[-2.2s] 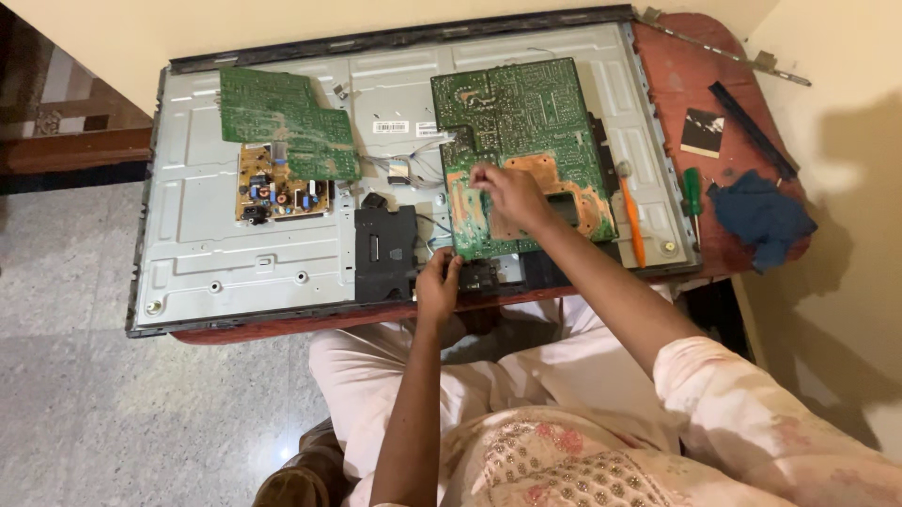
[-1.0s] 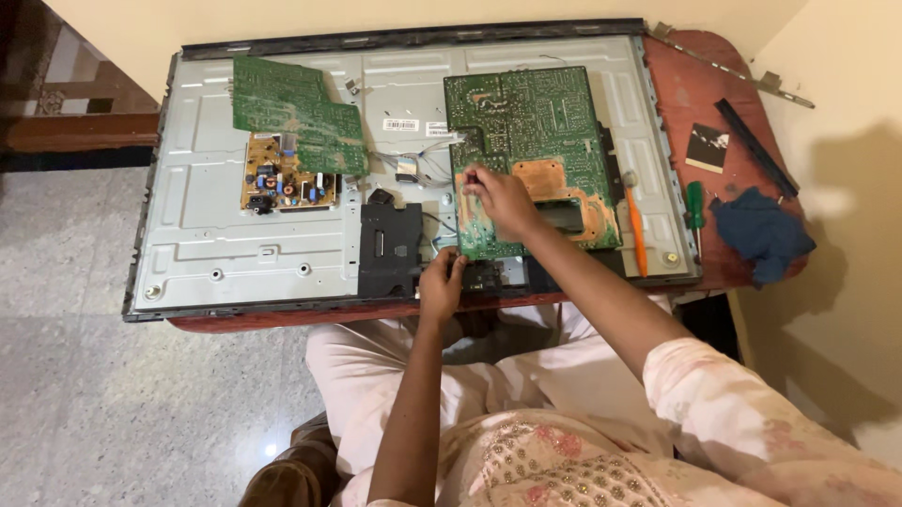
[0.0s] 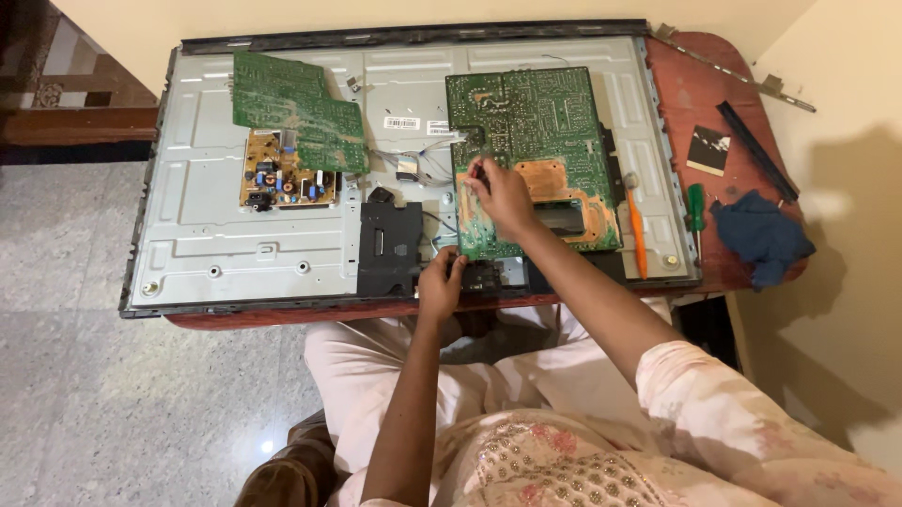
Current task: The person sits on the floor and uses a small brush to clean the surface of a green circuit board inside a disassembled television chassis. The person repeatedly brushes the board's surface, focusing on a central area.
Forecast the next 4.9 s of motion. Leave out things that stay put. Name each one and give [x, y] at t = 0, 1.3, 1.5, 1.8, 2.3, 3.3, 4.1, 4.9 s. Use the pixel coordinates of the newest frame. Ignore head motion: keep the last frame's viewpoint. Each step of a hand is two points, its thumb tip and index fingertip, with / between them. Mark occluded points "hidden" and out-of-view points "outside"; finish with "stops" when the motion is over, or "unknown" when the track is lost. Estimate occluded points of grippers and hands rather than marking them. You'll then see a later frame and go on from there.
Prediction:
small red screwdriver: [476, 172] [504, 174] [515, 172] [512, 175] [506, 180] [498, 184] stops
right hand: [468, 178]/[475, 172] [492, 175]/[499, 172] [494, 174]/[502, 171] [490, 176]/[498, 175] [493, 179]/[500, 177] [485, 188]/[493, 182] stops

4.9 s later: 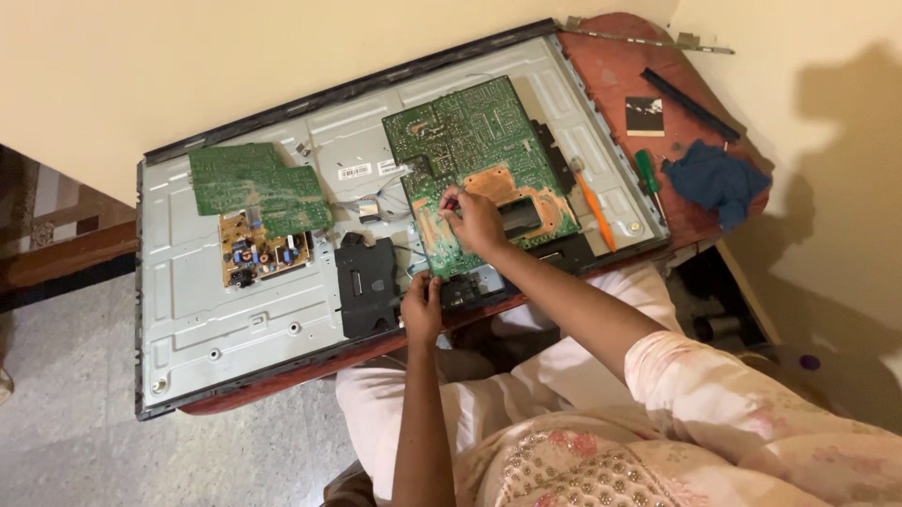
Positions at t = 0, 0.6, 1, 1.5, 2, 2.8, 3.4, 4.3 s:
orange-handled brush: [595, 207] [595, 207] [595, 207] [595, 207] [585, 188] [556, 191] [481, 247] [470, 263]
small red screwdriver: [451, 206] [450, 223] [459, 243] [462, 240] hidden hidden hidden hidden
right hand: [439, 210]/[446, 204] [446, 221]/[441, 216] [457, 250]/[451, 242] [451, 248]/[451, 239] [581, 173]/[576, 169] [554, 202]/[555, 195] [486, 264]/[475, 234] [483, 286]/[460, 249]

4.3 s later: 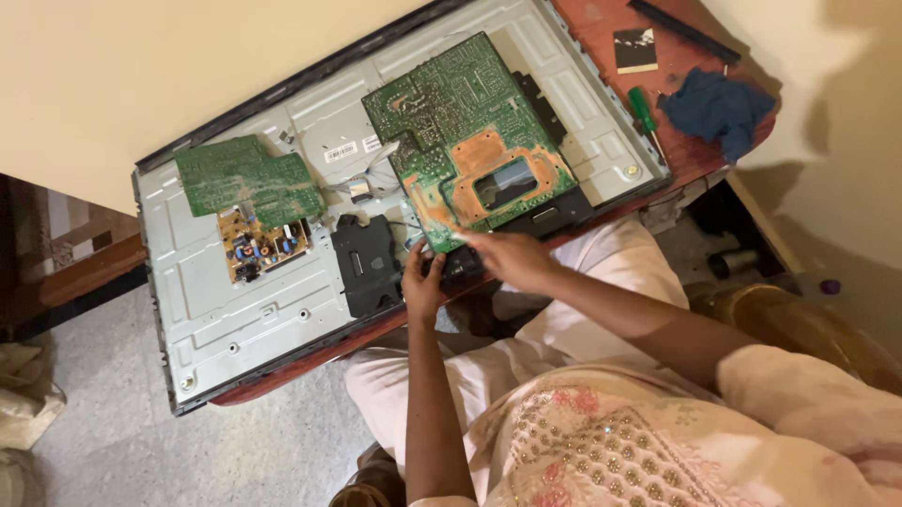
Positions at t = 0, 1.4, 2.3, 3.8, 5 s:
orange-handled brush: [468, 237] [466, 203] [447, 173] [483, 188] [583, 162]
right hand: [487, 258]/[458, 224] [480, 227]/[467, 211] [452, 201]/[444, 189] [491, 203]/[480, 187] [469, 223]/[462, 219]

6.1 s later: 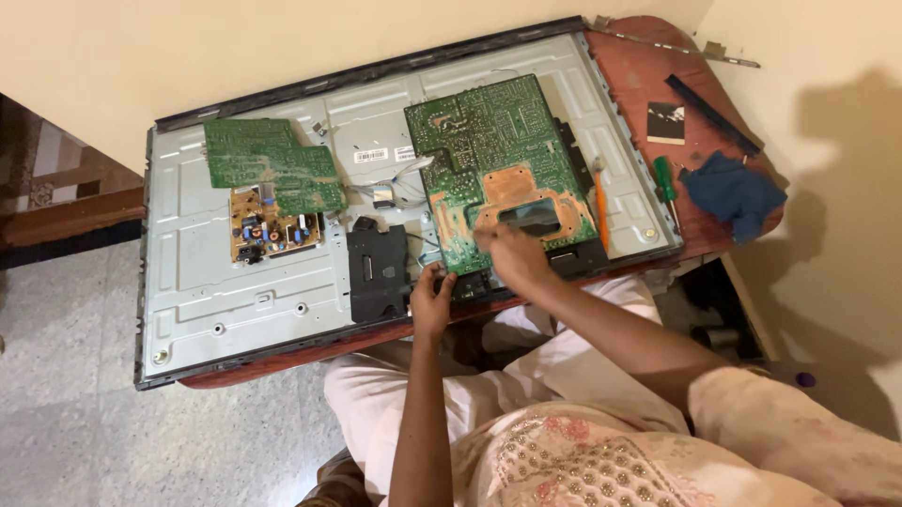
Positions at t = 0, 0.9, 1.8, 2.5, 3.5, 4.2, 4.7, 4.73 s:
right hand: [490, 243]/[476, 231] [486, 229]/[470, 218] [480, 242]/[464, 229] [467, 219]/[453, 211] [483, 219]/[463, 208] [485, 209]/[464, 201] [491, 223]/[468, 209] [491, 222]/[467, 209]

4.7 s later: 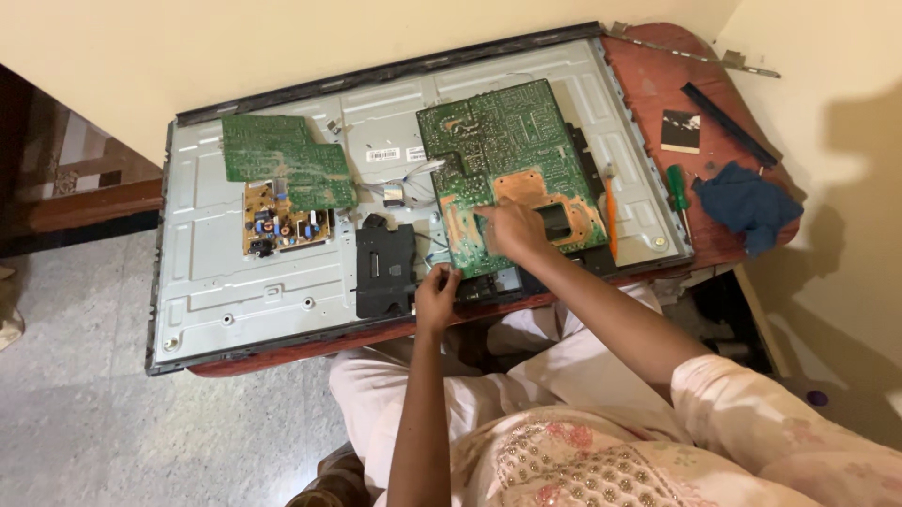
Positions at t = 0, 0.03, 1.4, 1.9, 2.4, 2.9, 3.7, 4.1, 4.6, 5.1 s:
left hand: [456, 272]/[454, 276] [456, 272]/[453, 275] [456, 275]/[442, 258] stops
right hand: [496, 224]/[473, 210] [495, 223]/[472, 210] [489, 206]/[470, 204] [491, 224]/[472, 218] [490, 232]/[474, 224] [510, 215]/[494, 209] [498, 213]/[485, 203] [499, 203]/[482, 188] [501, 202]/[482, 190] [499, 211]/[486, 197]

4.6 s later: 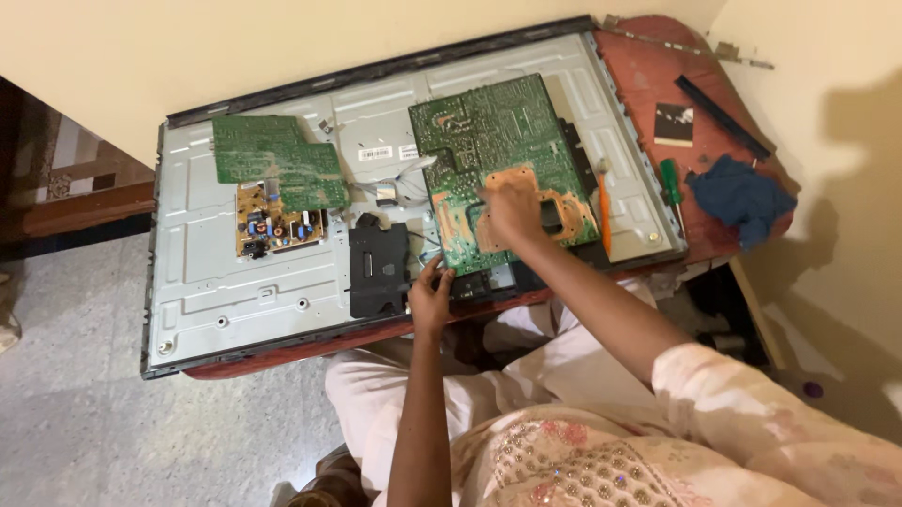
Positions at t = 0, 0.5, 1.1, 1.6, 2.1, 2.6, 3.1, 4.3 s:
small red screwdriver: hidden hidden [488, 223] [507, 213] [491, 222] [497, 227] [485, 232] [490, 254]
right hand: [497, 201]/[478, 189] [495, 210]/[482, 196] [481, 235]/[478, 223] [493, 222]/[497, 217] [477, 230]/[473, 222] [480, 234]/[478, 228] [477, 238]/[474, 232] [475, 250]/[482, 251]

